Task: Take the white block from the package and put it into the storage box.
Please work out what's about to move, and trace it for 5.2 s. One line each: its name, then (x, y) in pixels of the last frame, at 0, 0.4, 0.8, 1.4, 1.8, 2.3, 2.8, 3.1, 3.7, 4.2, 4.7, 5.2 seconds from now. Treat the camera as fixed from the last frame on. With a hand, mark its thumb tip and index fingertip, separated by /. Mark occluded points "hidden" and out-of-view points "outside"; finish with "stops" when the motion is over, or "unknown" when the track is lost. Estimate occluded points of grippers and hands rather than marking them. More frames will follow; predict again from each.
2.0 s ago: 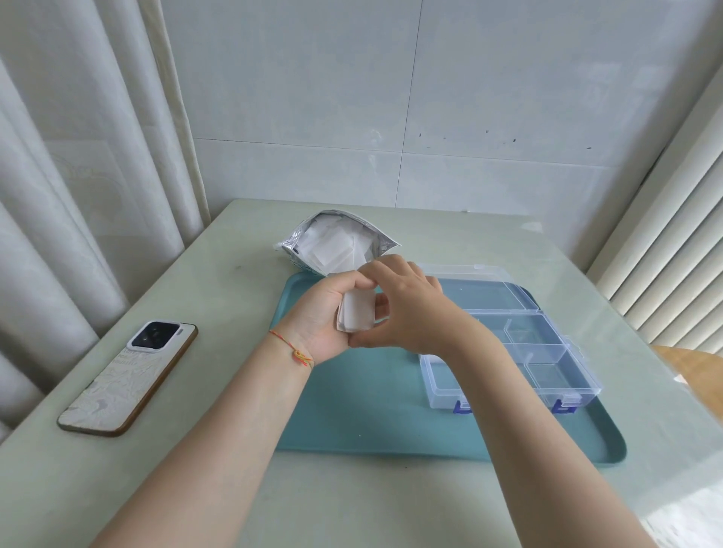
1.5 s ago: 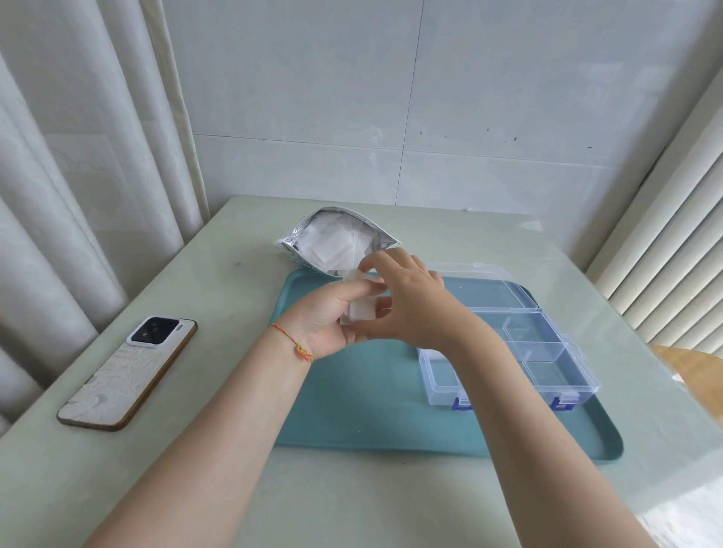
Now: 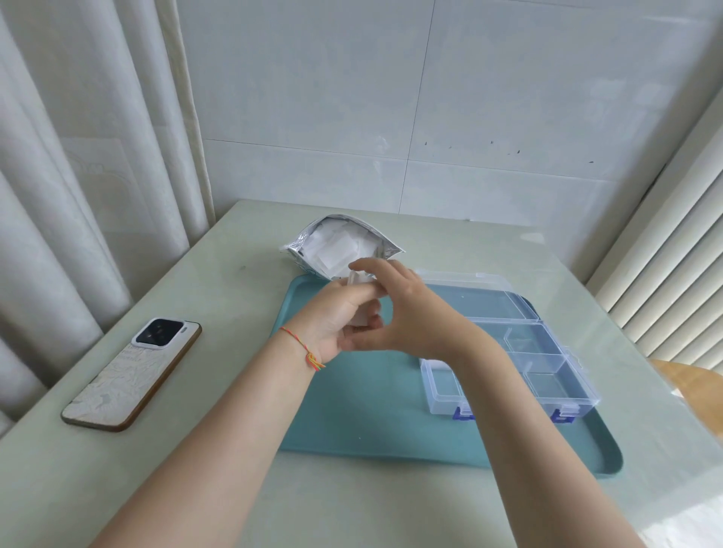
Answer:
stack of white pads: (361, 303) (367, 302) (365, 296) (362, 286) (375, 287) (444, 282) (451, 275) (442, 284) (440, 293) (441, 329) (437, 352) (435, 344)
left hand: (390, 292)/(388, 289) (393, 297)/(403, 286) (406, 309)/(400, 299) (382, 285)/(385, 282) (384, 278)/(403, 274) (431, 275)/(431, 283) (427, 267)/(434, 270) (417, 277)/(428, 280) (424, 274)/(433, 284) (418, 335)/(421, 321) (427, 336)/(435, 338) (332, 266)/(341, 262)
right hand: (342, 345)/(348, 268) (349, 328)/(355, 275) (367, 275)/(369, 260) (367, 277)/(370, 262) (359, 310)/(370, 264) (457, 282)/(453, 289) (460, 275)/(458, 277) (454, 282)/(453, 287) (446, 290)/(455, 291) (452, 323)/(443, 321) (443, 334)/(443, 337) (409, 271)/(402, 279)

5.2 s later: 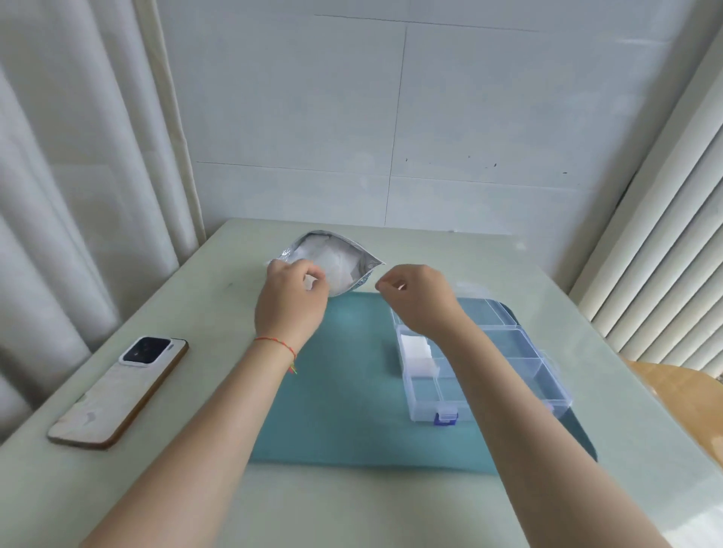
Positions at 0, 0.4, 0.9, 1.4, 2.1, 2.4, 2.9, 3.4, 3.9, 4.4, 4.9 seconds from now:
stack of white pads: hidden hidden hidden (322, 260) (361, 269) (381, 277) (387, 277) (384, 280) stops
left hand: (313, 279)/(323, 275) (297, 279)/(300, 283) (293, 275)/(298, 266) (292, 275)/(300, 269) (345, 254)/(352, 269) (370, 274)/(371, 282) (352, 282)/(358, 287) (361, 283)/(379, 276) (372, 285)/(381, 287) (370, 284)/(386, 280) (374, 294)/(395, 292)
right hand: (387, 282)/(382, 290) (340, 265)/(345, 248) (334, 257)/(340, 247) (330, 270)/(334, 248) (371, 265)/(374, 267) (387, 287)/(390, 290) (413, 276)/(414, 282) (397, 277)/(402, 288) (396, 275)/(404, 292) (390, 277)/(397, 284) (393, 273)/(403, 282)

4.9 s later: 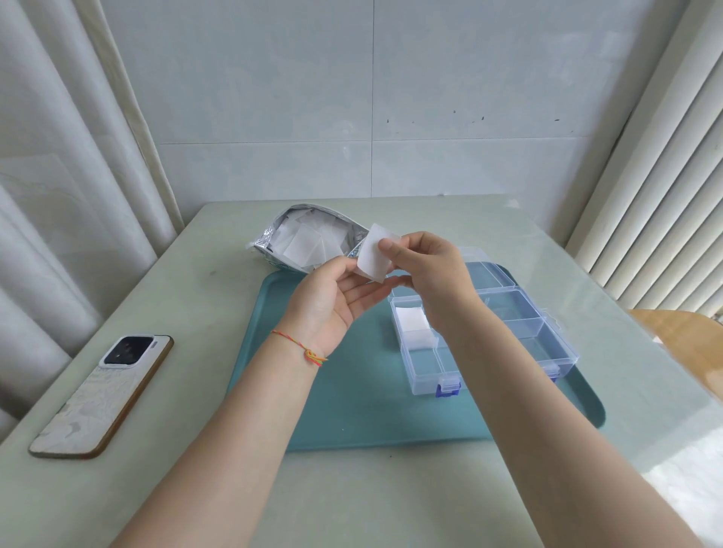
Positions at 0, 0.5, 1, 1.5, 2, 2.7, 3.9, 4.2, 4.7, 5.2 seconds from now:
stack of white pads: (376, 254) (368, 271) (367, 275) (411, 285) (411, 326) (412, 330) hidden hidden (411, 324) (411, 324)
left hand: (362, 268)/(384, 263) (364, 267)/(367, 271) (360, 271)/(363, 276) (388, 274)/(390, 280) (396, 308)/(405, 311) (401, 304)/(407, 309) (294, 270)/(300, 256) (292, 270)/(300, 259) (286, 262)/(294, 249) (303, 284)/(314, 254)
right hand: (381, 243)/(392, 252) (372, 259)/(385, 243) (352, 301)/(369, 252) (426, 289)/(430, 283) (419, 318)/(414, 318) (433, 305)/(429, 312) (319, 240)/(328, 232) (305, 236)/(324, 231) (328, 236)/(349, 237) (338, 255)/(333, 256)

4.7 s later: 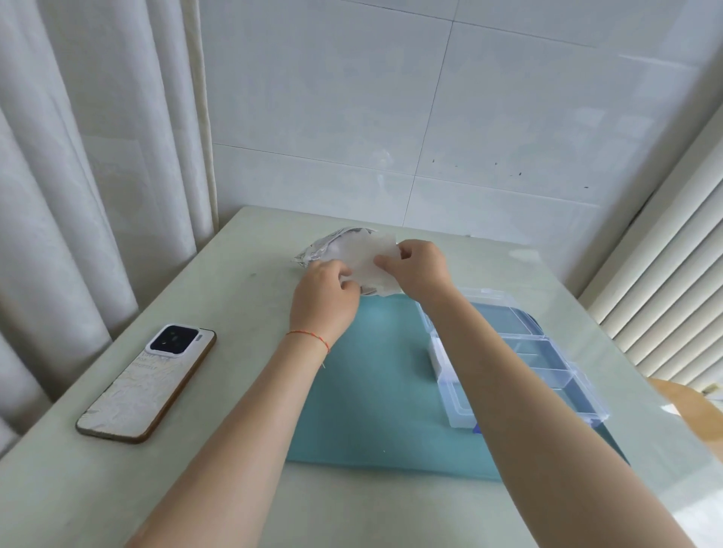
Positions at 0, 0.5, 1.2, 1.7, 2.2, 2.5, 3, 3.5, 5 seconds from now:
stack of white pads: (373, 262) (368, 271) (377, 270) (380, 263) (408, 274) (434, 284) (429, 287) (428, 294) (423, 310)
left hand: (341, 279)/(347, 268) (352, 302)/(363, 275) (353, 301)/(357, 280) (359, 300)/(368, 266) (360, 288)/(364, 273) (421, 287)/(418, 298) (417, 306)/(428, 293) (414, 292)/(433, 292) (421, 303)/(440, 297)
right hand: (380, 261)/(402, 266) (384, 279)/(378, 280) (391, 274)/(397, 265) (382, 268)/(394, 259) (429, 277)/(425, 284) (443, 283)/(441, 289) (439, 291)/(459, 299) (433, 300)/(446, 305) (409, 333)/(414, 280)

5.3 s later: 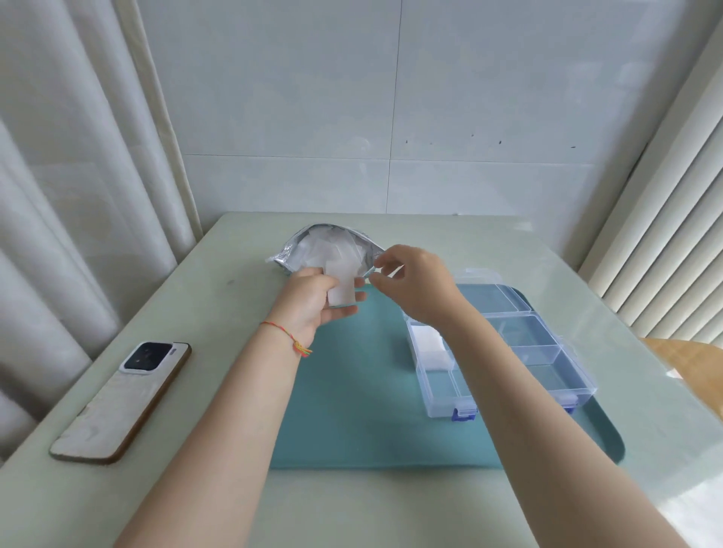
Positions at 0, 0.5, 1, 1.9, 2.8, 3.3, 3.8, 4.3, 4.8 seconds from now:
stack of white pads: (341, 285) (314, 284) (304, 283) (345, 262) (347, 264) (335, 268) (348, 289) (347, 289) (354, 296)
left hand: (334, 287)/(352, 272) (306, 282)/(307, 274) (297, 284)/(295, 274) (320, 265)/(332, 260) (326, 260)/(333, 257) (315, 267)/(321, 265) (332, 276)/(345, 275) (324, 284)/(331, 282) (347, 290)/(352, 286)
right hand: (371, 273)/(375, 265) (341, 267)/(347, 267) (362, 247)/(355, 251) (369, 270)/(369, 270) (356, 270)/(361, 266) (392, 253)/(393, 252) (356, 278)/(366, 277) (376, 271)/(372, 269) (353, 279)/(363, 266)

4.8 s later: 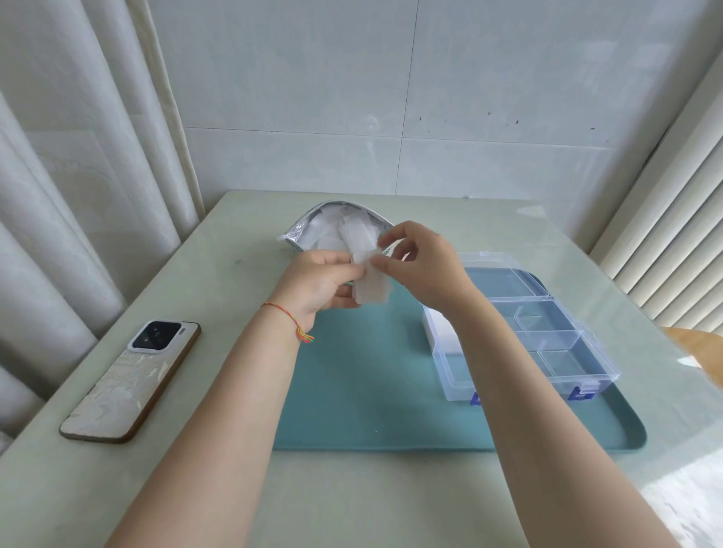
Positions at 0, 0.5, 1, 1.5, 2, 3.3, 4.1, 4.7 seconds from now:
stack of white pads: (371, 277) (367, 276) (358, 280) (359, 282) hidden (449, 325) (439, 329) (433, 327)
left hand: (364, 271)/(369, 267) (370, 262)/(379, 261) (382, 266)/(388, 262) (388, 270)/(385, 265) (437, 292)/(452, 268) (430, 316)/(423, 310) (427, 309)/(427, 311) (353, 256)/(361, 261)
right hand: (371, 259)/(380, 246) (344, 309)/(358, 256) (345, 312)/(355, 244) (347, 311)/(347, 246) (386, 247)/(398, 246) (458, 310)/(454, 310) (462, 314)/(450, 319) (433, 259)/(417, 264)

